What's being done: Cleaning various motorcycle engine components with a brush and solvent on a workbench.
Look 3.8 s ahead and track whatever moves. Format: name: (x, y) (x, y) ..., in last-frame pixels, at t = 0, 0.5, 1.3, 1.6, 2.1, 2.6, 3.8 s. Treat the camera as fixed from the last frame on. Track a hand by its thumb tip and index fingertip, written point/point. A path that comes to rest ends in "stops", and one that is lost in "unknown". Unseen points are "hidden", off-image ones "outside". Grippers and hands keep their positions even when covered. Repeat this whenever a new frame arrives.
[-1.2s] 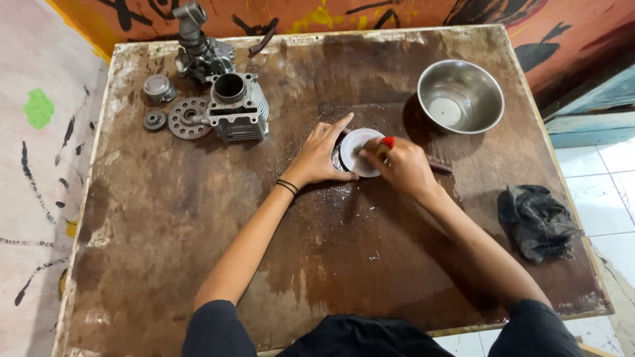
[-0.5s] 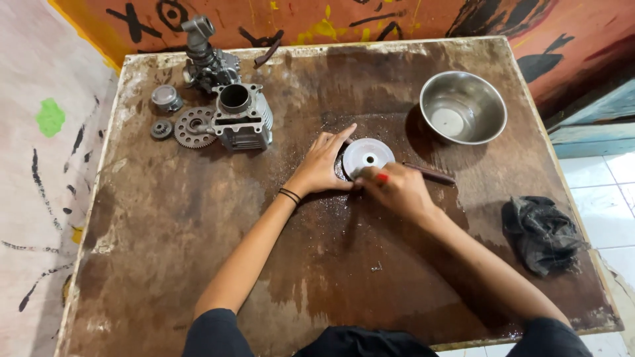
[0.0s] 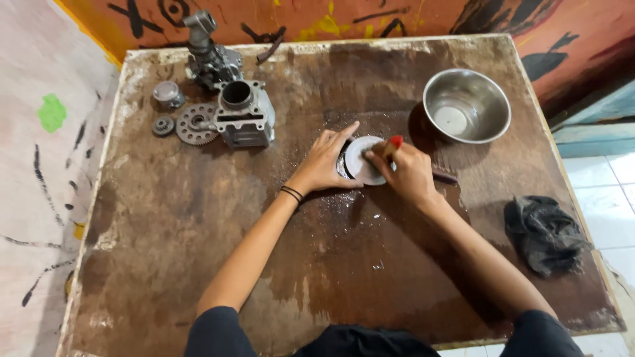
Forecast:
wooden paintbrush with red tip: (386, 149) (375, 165) (395, 154) (395, 145) (388, 144) (407, 132) (390, 118)
left hand: (357, 188)/(357, 123) (359, 189)/(357, 123) (359, 189)/(356, 124) (358, 188)/(363, 143) (360, 188)/(361, 128) (360, 187)/(357, 122) (361, 193)/(355, 122)
right hand: (370, 162)/(372, 154) (365, 172)/(366, 162) (378, 159)/(387, 157) (376, 158)/(383, 152) (372, 150)/(386, 148) (385, 139)/(394, 141) (374, 133)/(388, 132)

